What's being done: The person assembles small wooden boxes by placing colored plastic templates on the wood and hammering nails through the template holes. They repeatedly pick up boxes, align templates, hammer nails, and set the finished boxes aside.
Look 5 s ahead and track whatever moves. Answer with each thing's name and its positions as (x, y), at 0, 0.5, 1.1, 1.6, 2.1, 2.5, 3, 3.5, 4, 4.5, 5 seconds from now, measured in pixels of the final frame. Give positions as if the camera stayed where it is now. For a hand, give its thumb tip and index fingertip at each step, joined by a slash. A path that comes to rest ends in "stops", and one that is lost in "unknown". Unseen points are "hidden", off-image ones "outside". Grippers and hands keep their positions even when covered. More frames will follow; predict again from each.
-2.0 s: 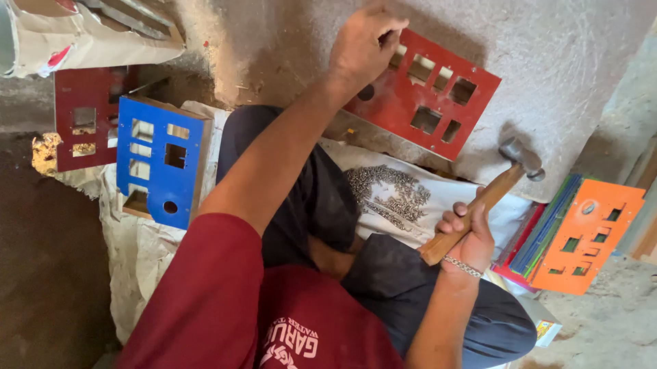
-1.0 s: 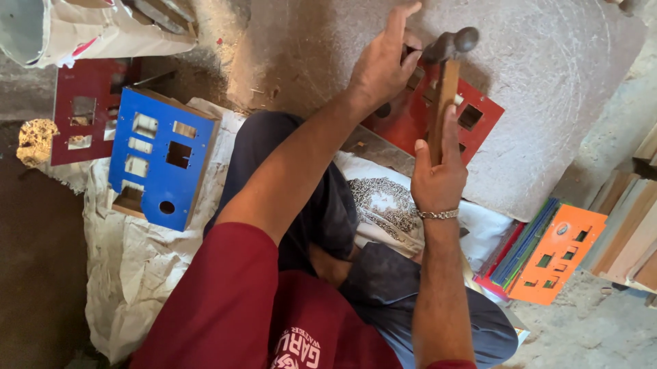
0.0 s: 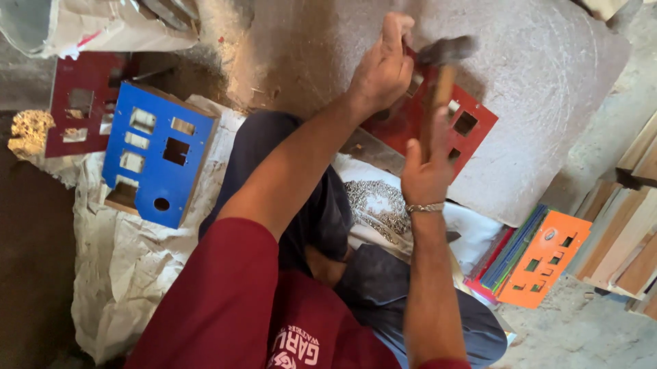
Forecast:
ball-peen hammer with wooden handle: (438, 97) (460, 135) (456, 233) (458, 235) (502, 203) (494, 229) (465, 241) (460, 231) (456, 237) (462, 237) (463, 236)
wooden box with red cut-out panel: (423, 115) (423, 115) (427, 109) (448, 115) (444, 122) (447, 126) (410, 109) stops
left hand: (405, 55)/(407, 20) (397, 54)/(400, 25) (389, 153)/(475, 99) (443, 140)/(456, 95) (445, 140)/(454, 100) (443, 150)/(454, 102) (410, 166)/(395, 168) (435, 67)/(423, 59) (391, 219)/(399, 210) (388, 214)/(392, 215) (434, 142)/(434, 134)
right hand: (424, 143)/(454, 112) (419, 176)/(464, 152) (428, 243)/(466, 233) (427, 246)/(469, 234) (458, 238)/(508, 216) (451, 252)/(511, 246) (440, 250)/(478, 235) (441, 241)/(472, 226) (444, 245)/(469, 229) (449, 244)/(473, 228) (450, 243)/(473, 227)

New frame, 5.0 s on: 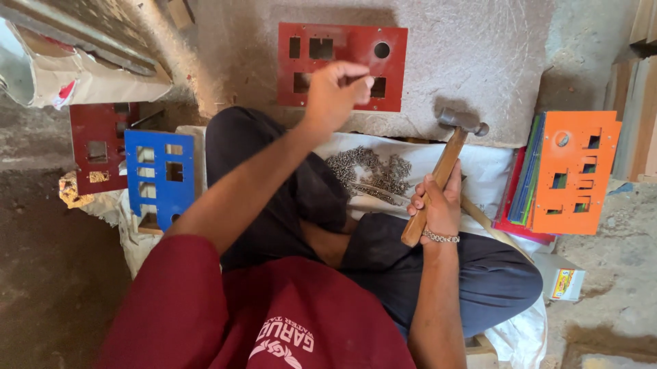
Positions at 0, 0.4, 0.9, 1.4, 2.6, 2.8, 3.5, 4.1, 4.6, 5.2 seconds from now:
ball-peen hammer with wooden handle: (443, 168) (444, 162) (442, 154) (424, 77) (423, 83) (433, 116) (440, 140) (420, 97) (404, 56) (409, 50)
left hand: (368, 82)/(367, 76) (378, 20)/(383, 10) (384, 30)/(386, 25) (382, 28)/outside (384, 31)/(386, 4) (382, 33)/(385, 28) (379, 28)/(383, 24) (378, 34)/(382, 28) (378, 33)/outside (377, 31)/(365, 2)
right hand: (428, 177)/(456, 158) (428, 171)/(456, 152) (415, 175)/(452, 153) (403, 120)/(430, 85) (405, 124)/(430, 85) (409, 150)/(442, 117) (415, 157)/(450, 136) (401, 135)/(429, 101) (393, 102)/(409, 60) (396, 100)/(412, 58)

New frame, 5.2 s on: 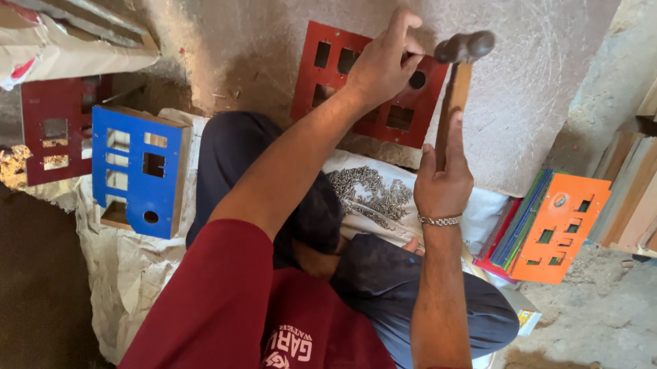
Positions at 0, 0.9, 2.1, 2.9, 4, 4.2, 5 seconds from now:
ball-peen hammer with wooden handle: (454, 100) (573, 147) (448, 179) (449, 206) (448, 214) (449, 209) (397, 151)
left hand: (415, 57)/(411, 24) (403, 54)/(410, 19) (402, 47)/(411, 14) (350, 198)/(349, 186) (337, 48)/(342, 46) (328, 28)/(336, 19) (337, 38)/(338, 34)
right hand: (426, 147)/(457, 112) (468, 155)/(509, 139) (422, 199)/(470, 176) (430, 222)/(451, 200) (431, 221)/(459, 199) (431, 219)/(460, 199) (378, 188)/(412, 153)

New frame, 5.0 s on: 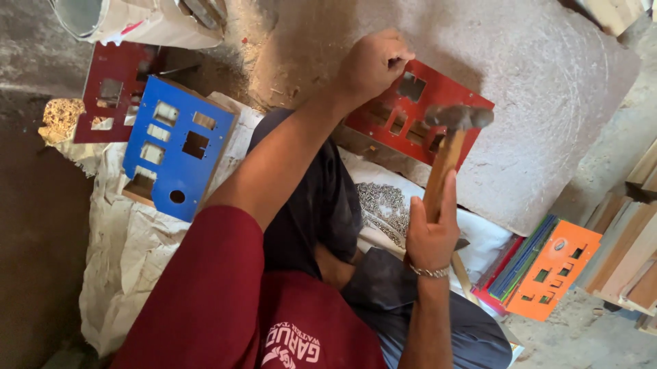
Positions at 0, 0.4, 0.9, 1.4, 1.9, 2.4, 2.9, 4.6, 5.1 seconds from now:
ball-peen hammer with wooden handle: (443, 167) (433, 96) (425, 89) (428, 91) (423, 85) (433, 90) (466, 235) (480, 244) (479, 226)
wooden box with red cut-out panel: (417, 113) (417, 113) (417, 113) (417, 113) (417, 113) (417, 113) (416, 131) hidden hidden
left hand: (407, 59)/(410, 56) (402, 52)/(405, 2) (399, 48)/outside (399, 47)/outside (384, 42)/outside (383, 35)/outside (347, 134)/(375, 130) unknown
right hand: (418, 198)/(458, 171) (407, 143)/(440, 107) (403, 139)/(433, 101) (408, 136)/(437, 95) (411, 126)/(439, 93) (406, 141)/(438, 108) (438, 244)/(477, 231) (474, 214)/(504, 207) (464, 229)/(491, 221)

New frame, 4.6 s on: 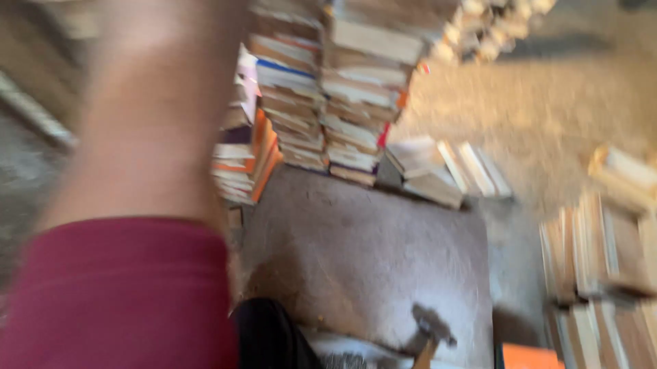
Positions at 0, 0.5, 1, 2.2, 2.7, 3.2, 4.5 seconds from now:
ball-peen hammer with wooden handle: (428, 351) (426, 336) hidden (417, 350) (419, 341) (438, 326) (412, 333)
plain open wooden box: hidden hidden hidden (344, 258) (350, 262) (350, 260) (369, 247)
right hand: (405, 323)/(431, 309) (408, 342)/(433, 326) (429, 356)/(412, 337) (415, 347)/(409, 333) (403, 353)/(411, 352) (410, 342)/(428, 336) (386, 347)/(396, 337)

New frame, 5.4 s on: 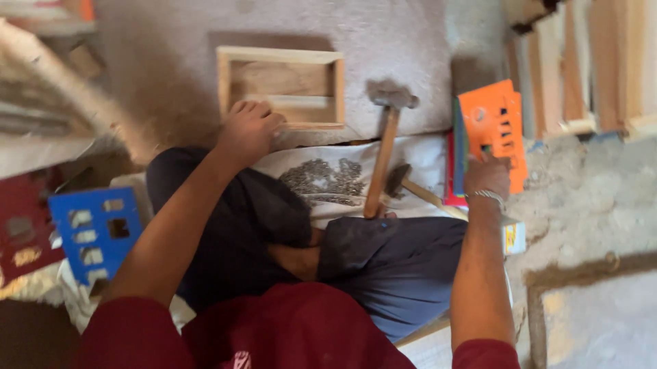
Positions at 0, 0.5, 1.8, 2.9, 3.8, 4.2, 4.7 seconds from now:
orange cut-out panel: (494, 133) (375, 74) (289, 83) (299, 74) (270, 96) stops
wooden box with blue cut-out panel: (97, 232) (97, 232) (97, 232) (97, 232) (106, 243) (84, 266) (196, 246)
left hand: (275, 135)/(280, 125) (218, 75)/(212, 70) (232, 53)/(234, 43) (233, 78)/(222, 65) (80, 255)/(80, 262) (61, 284)/(45, 299) (160, 255)/(151, 260)
right hand: (469, 158)/(482, 158) (379, 138)/(386, 124) (325, 129)/(328, 108) (354, 110)/(369, 95) (331, 186)/(331, 175) (318, 198)/(319, 183) (242, 288)/(231, 238)

